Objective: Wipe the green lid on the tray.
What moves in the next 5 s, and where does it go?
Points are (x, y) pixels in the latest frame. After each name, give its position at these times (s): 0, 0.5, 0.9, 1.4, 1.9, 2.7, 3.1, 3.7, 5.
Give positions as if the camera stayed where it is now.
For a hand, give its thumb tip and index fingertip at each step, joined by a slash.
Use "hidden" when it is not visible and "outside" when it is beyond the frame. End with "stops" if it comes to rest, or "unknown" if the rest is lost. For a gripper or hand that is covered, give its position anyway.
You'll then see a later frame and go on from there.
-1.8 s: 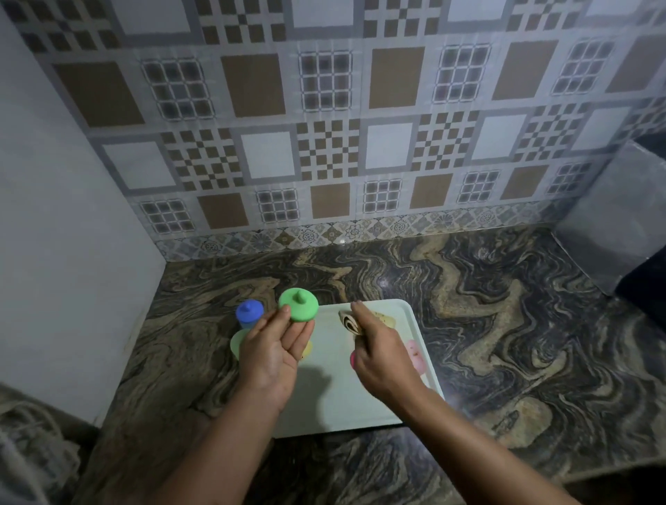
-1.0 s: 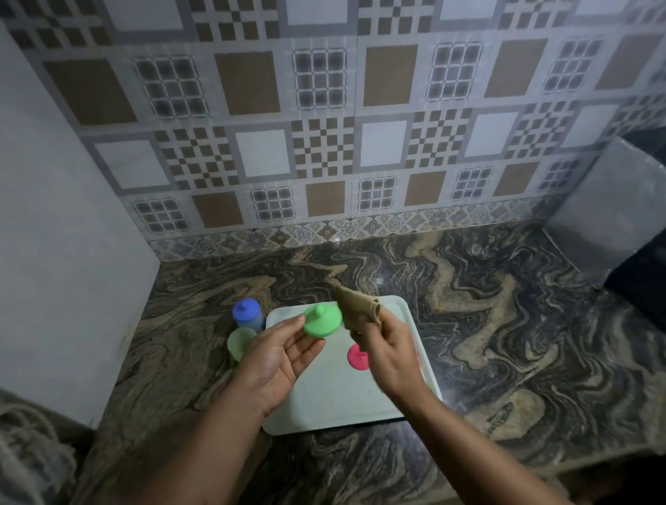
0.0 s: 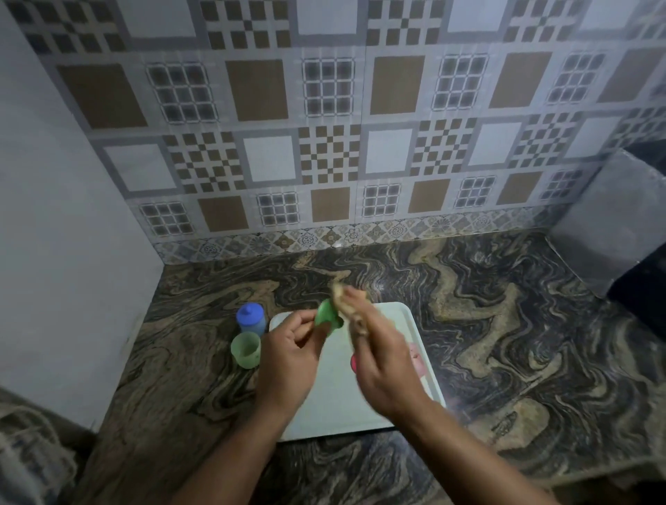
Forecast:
green lid: (328, 313) (331, 306) (330, 327) (310, 314) (286, 305) (291, 317) (312, 325) (286, 308) (286, 316)
folded brown cloth: (346, 306) (348, 321) (355, 337) (339, 326) (306, 326) (337, 334) (339, 341) (361, 317) (322, 366)
left hand: (326, 324)/(328, 315) (327, 319)/(330, 308) (316, 336)/(321, 320) (322, 332)/(305, 286) (288, 315)/(304, 305) (303, 334)/(292, 297) (310, 338)/(301, 304) (273, 315)/(278, 306) (269, 325)/(279, 314)
right hand: (356, 327)/(344, 296) (351, 321)/(342, 292) (357, 318)/(342, 324) (326, 323)/(318, 316) (315, 333)/(291, 307) (335, 325)/(322, 319) (325, 333)/(318, 319) (360, 313)/(360, 306) (328, 372)/(330, 382)

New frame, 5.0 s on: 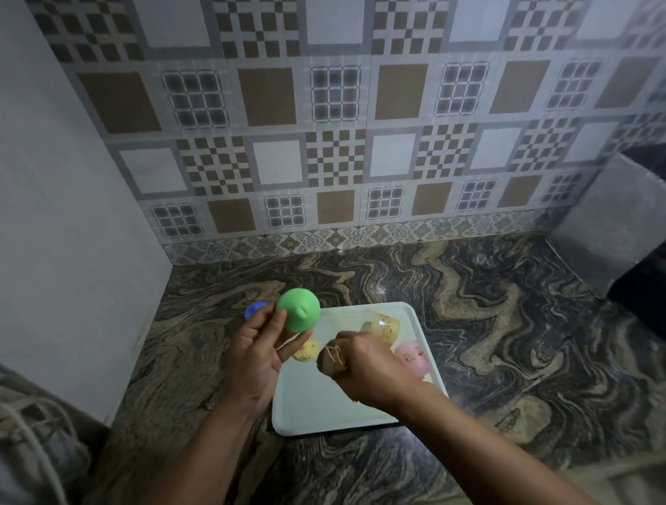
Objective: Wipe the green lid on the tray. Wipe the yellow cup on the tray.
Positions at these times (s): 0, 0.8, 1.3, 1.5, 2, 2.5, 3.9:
green lid: (298, 310) (287, 313) (293, 317) (275, 292) (292, 336) (261, 354) (254, 343)
folded brown cloth: (332, 358) (334, 316) (326, 296) (319, 358) (327, 330) (291, 365) (386, 313)
left hand: (282, 318)/(291, 309) (273, 321)/(279, 310) (285, 316)/(291, 310) (266, 295)/(268, 284) (277, 338)/(286, 325) (272, 369)/(263, 336) (318, 336)/(313, 313)
right hand: (338, 364)/(340, 373) (328, 313)/(324, 307) (327, 298)/(314, 292) (317, 352)/(312, 353) (324, 328)/(300, 325) (291, 348)/(280, 345) (398, 301)/(388, 303)

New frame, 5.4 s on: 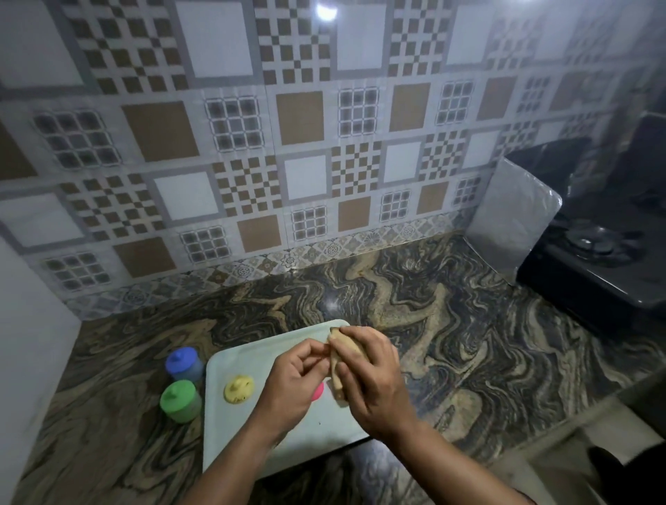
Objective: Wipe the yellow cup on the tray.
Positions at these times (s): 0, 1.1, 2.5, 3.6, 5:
folded brown cloth: (341, 359) (271, 361) (213, 408) (219, 424) (231, 375)
yellow cup: hidden (260, 342) (196, 397) (199, 402) (206, 384)
left hand: (326, 362)/(335, 357) (256, 353)/(270, 354) (175, 396)/(184, 396) (170, 406)/(186, 401) (198, 383)/(206, 378)
right hand: (344, 361)/(333, 336) (279, 338)/(274, 326) (202, 356)/(190, 385) (203, 370)/(189, 405) (229, 339)/(225, 350)

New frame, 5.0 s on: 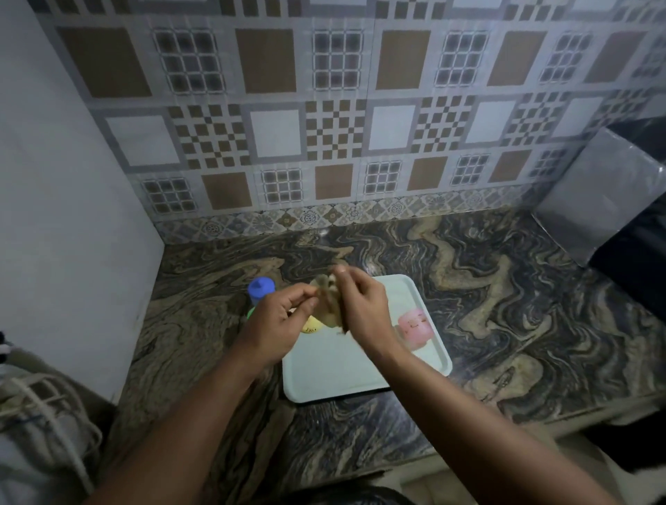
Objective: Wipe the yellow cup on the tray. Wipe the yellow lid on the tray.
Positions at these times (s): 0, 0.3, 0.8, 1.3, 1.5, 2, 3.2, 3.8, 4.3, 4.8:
folded brown cloth: (335, 299) (345, 297) (369, 312) (332, 311) (336, 293) (359, 302) (423, 300) (375, 327) (373, 325) (353, 324)
yellow cup: (324, 300) (329, 296) (324, 299) (308, 293) (337, 315) (259, 362) (261, 336) stops
yellow lid: (311, 324) (311, 324) (311, 324) (311, 324) (311, 324) (311, 324) (317, 319) (355, 319) (331, 314) (322, 315)
left hand: (313, 300)/(327, 294) (314, 296)/(326, 283) (320, 306)/(322, 311) (308, 305)/(304, 310) (328, 320)/(324, 326) (271, 376)/(260, 361) (323, 329)/(309, 301) (351, 316)/(340, 307) (327, 324)/(330, 319) (322, 323)/(326, 314)
right hand: (338, 266)/(328, 277) (344, 266)/(336, 280) (385, 275)/(356, 298) (341, 287)/(315, 298) (344, 280)/(320, 292) (371, 282)/(353, 288) (435, 283)/(416, 280) (387, 308)/(368, 311) (377, 307)/(363, 315) (347, 324)/(339, 312)

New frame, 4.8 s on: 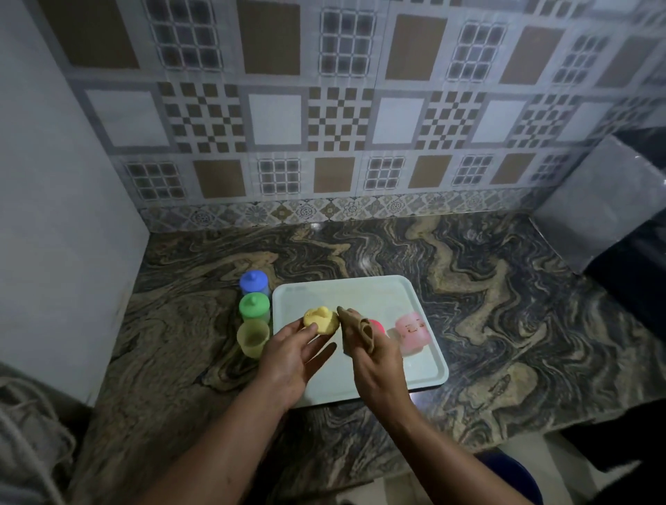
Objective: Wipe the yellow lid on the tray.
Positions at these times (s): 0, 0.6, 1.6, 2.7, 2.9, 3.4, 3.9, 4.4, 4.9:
folded brown cloth: (354, 330) (311, 332) (292, 318) (297, 315) (342, 311) (327, 322) (357, 325) (362, 321) (383, 340)
yellow lid: (321, 320) (277, 324) (267, 304) (274, 279) (272, 285) (303, 330) (336, 330) (342, 319) (341, 316)
left hand: (321, 327)/(324, 317) (282, 335)/(293, 322) (272, 311)/(279, 294) (269, 286)/(279, 277) (266, 291)/(271, 283) (297, 327)/(308, 318) (321, 316)/(323, 312) (331, 323)/(337, 307) (321, 325)/(321, 305)
right hand: (347, 331)/(338, 317) (301, 344)/(294, 314) (292, 333)/(291, 294) (298, 329)/(291, 295) (337, 311)/(328, 302) (331, 331)/(316, 307) (356, 334)/(343, 305) (366, 334)/(348, 304) (388, 326)/(370, 334)

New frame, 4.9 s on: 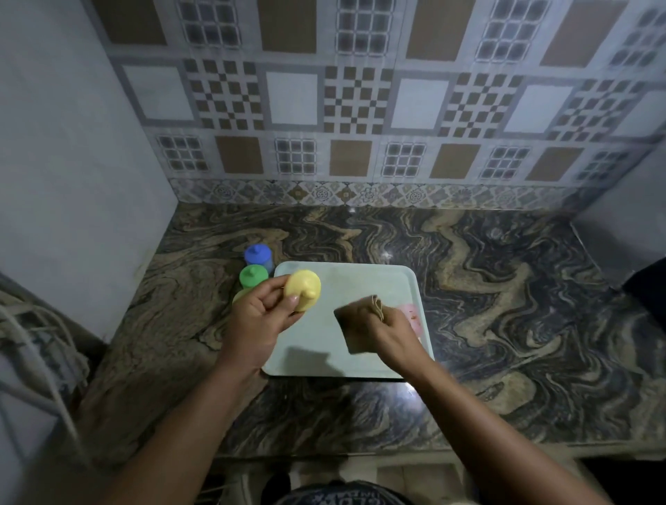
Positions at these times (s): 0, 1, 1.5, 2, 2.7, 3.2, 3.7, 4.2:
folded brown cloth: (357, 323) (317, 276) (330, 288) (321, 302) (333, 286) (345, 279) (345, 284) (317, 263)
yellow lid: (302, 289) (303, 262) (302, 272) (311, 277) (299, 269) (295, 270) (288, 267) (290, 267)
left hand: (294, 298)/(295, 279) (294, 280)/(300, 263) (293, 289)/(298, 272) (296, 293)/(302, 276) (288, 285)/(293, 269) (288, 275)/(290, 266) (280, 270)/(283, 262) (284, 273)/(290, 262)
right hand: (362, 309)/(347, 315) (313, 278)/(308, 298) (334, 294)/(320, 278) (329, 302)/(324, 292) (341, 288)/(329, 278) (354, 289)/(338, 263) (359, 296)/(340, 265) (337, 295)/(312, 266)

